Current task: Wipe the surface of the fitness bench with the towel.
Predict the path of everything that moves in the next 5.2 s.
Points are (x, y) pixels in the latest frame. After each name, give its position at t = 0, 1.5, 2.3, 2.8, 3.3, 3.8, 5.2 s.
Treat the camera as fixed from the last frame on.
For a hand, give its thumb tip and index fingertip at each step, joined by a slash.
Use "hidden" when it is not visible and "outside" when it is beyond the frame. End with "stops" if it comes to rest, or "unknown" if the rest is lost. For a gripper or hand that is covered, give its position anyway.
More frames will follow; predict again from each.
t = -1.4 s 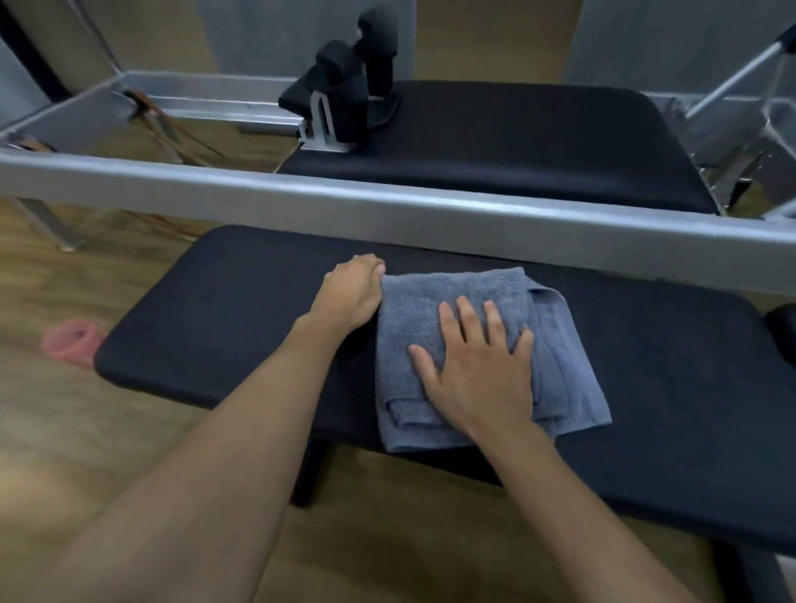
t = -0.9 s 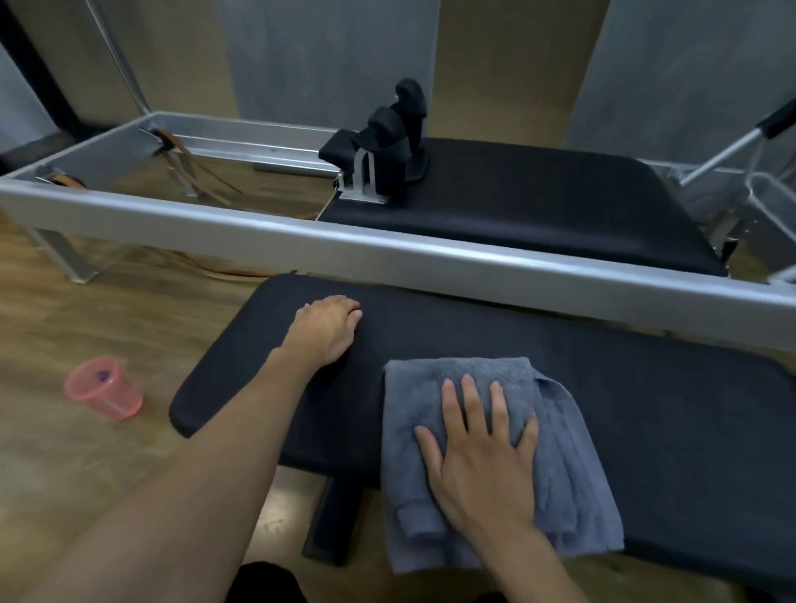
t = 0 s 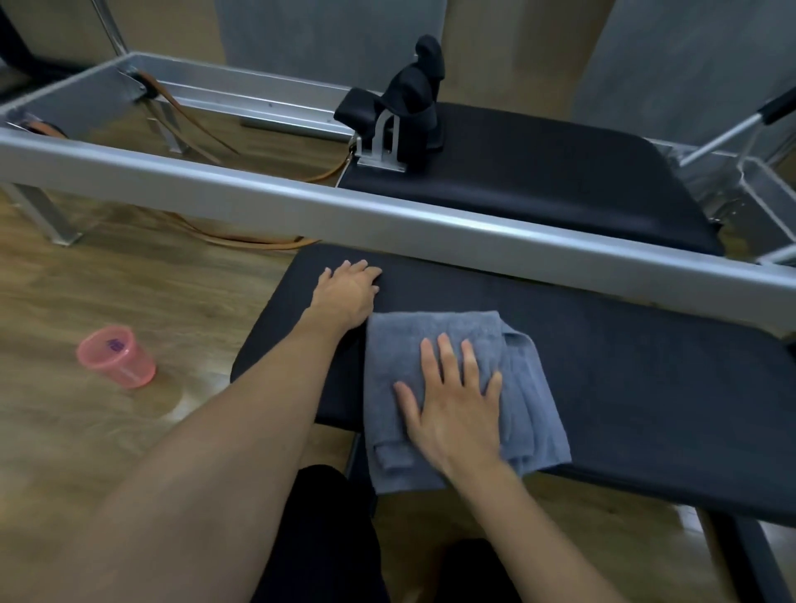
gray-blue towel: (458, 398) (340, 299) (337, 239) (360, 293) (402, 302) (621, 340) (551, 399)
left hand: (373, 285)/(376, 267) (275, 269)/(257, 256) (240, 207)/(273, 212) (336, 268)/(332, 240) (388, 273)/(376, 248) (623, 310)/(601, 280) (531, 378)/(512, 337)
right hand: (399, 384)/(427, 348) (285, 271)/(296, 250) (396, 274)/(394, 243) (345, 265)/(352, 243) (396, 274)/(397, 251) (623, 310)/(616, 288) (539, 379)/(536, 339)

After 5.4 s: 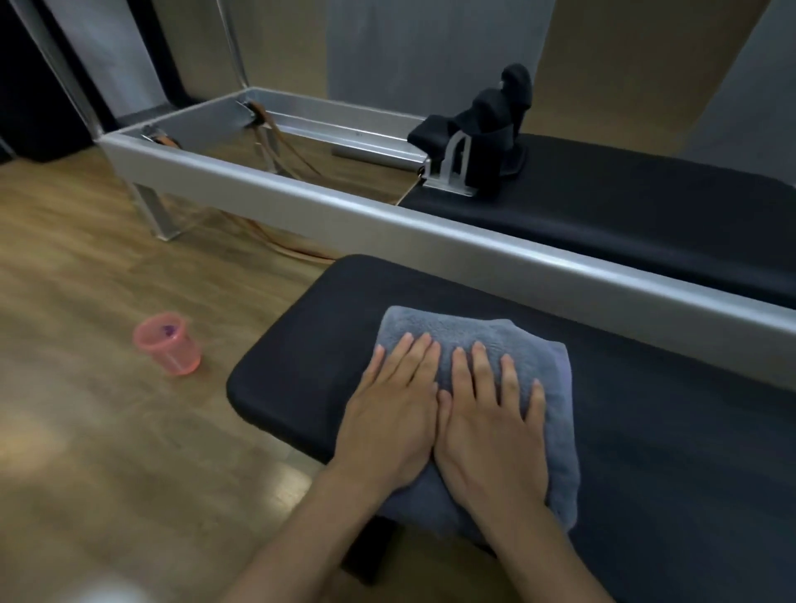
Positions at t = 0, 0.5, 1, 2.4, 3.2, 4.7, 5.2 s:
gray-blue towel: (473, 416) (347, 339) (470, 322) outside outside outside outside
left hand: (441, 387)/(436, 341) (314, 312)/(314, 282) (460, 284)/(446, 258) outside outside outside outside
right hand: (445, 391)/(463, 340) (324, 312)/(339, 281) (467, 286)/(473, 266) outside outside outside outside

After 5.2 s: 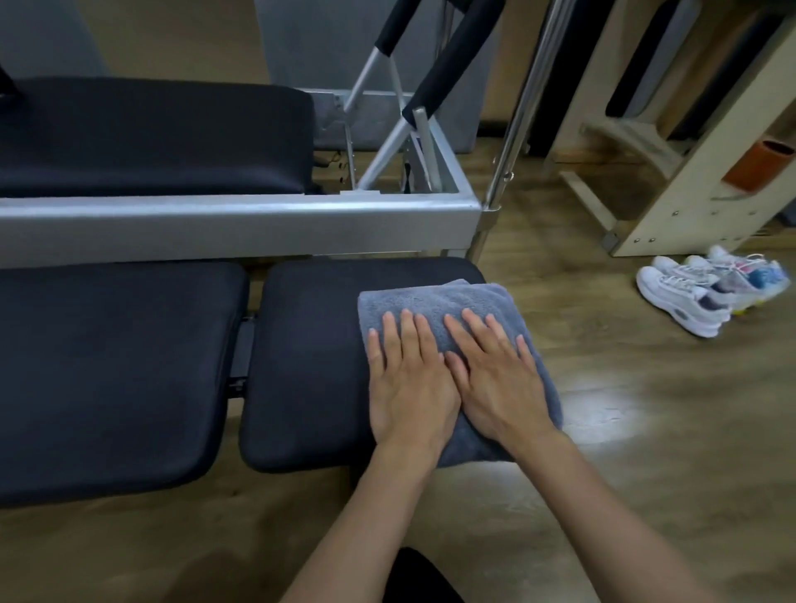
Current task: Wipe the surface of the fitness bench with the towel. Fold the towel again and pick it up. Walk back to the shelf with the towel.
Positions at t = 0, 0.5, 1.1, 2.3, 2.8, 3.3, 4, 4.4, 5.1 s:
gray-blue towel: (456, 370) (419, 295) (327, 341) (353, 387) (313, 164) hidden hidden hidden hidden
left hand: (442, 349)/(413, 309) (391, 266)/(378, 240) (291, 325)/(275, 287) (313, 335)/(294, 311) (200, 2)/(191, 27) unknown
right hand: (449, 355)/(450, 317) (402, 263)/(410, 243) (305, 322)/(313, 281) (395, 344)/(427, 353) (429, 75)/(445, 140) unknown

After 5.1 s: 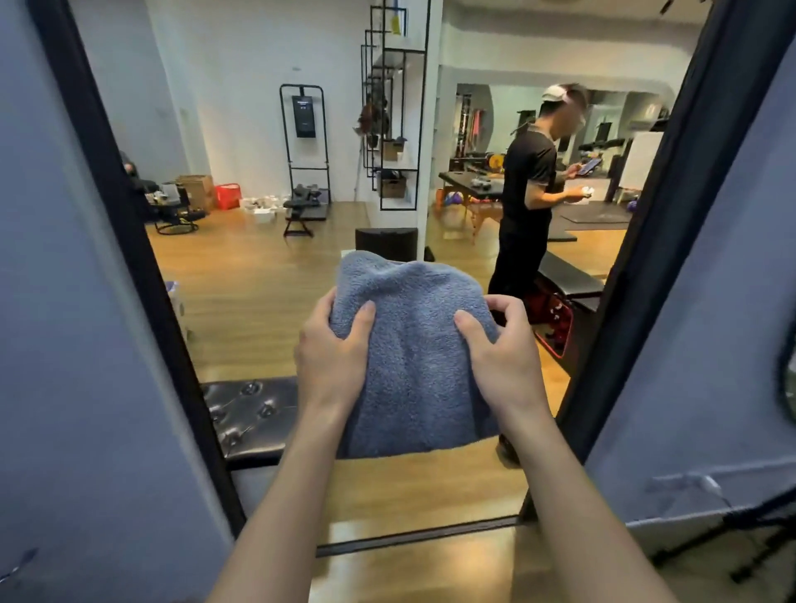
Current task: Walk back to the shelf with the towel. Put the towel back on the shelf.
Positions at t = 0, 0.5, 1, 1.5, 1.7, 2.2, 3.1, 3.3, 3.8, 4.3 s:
gray-blue towel: (413, 354) (401, 221) (355, 174) (334, 158) (324, 151) (311, 146) (322, 146) (335, 149) (359, 167) (386, 196)
left hand: (368, 303)/(352, 286) (381, 195)/(372, 191) (341, 158)/(337, 157) (323, 146)/(319, 144) (315, 140)/(310, 138) (302, 136)/(300, 136) (319, 139)/(319, 139) (332, 144)/(334, 144) (360, 163)/(363, 163) (387, 192)/(392, 191)
right hand: (459, 310)/(477, 299) (421, 198)/(429, 196) (364, 159)/(370, 157) (342, 147)/(346, 146) (332, 142)/(335, 141) (317, 137)/(320, 136) (328, 140)/(331, 140) (340, 145)/(343, 144) (363, 164)/(365, 164) (390, 193)/(391, 193)

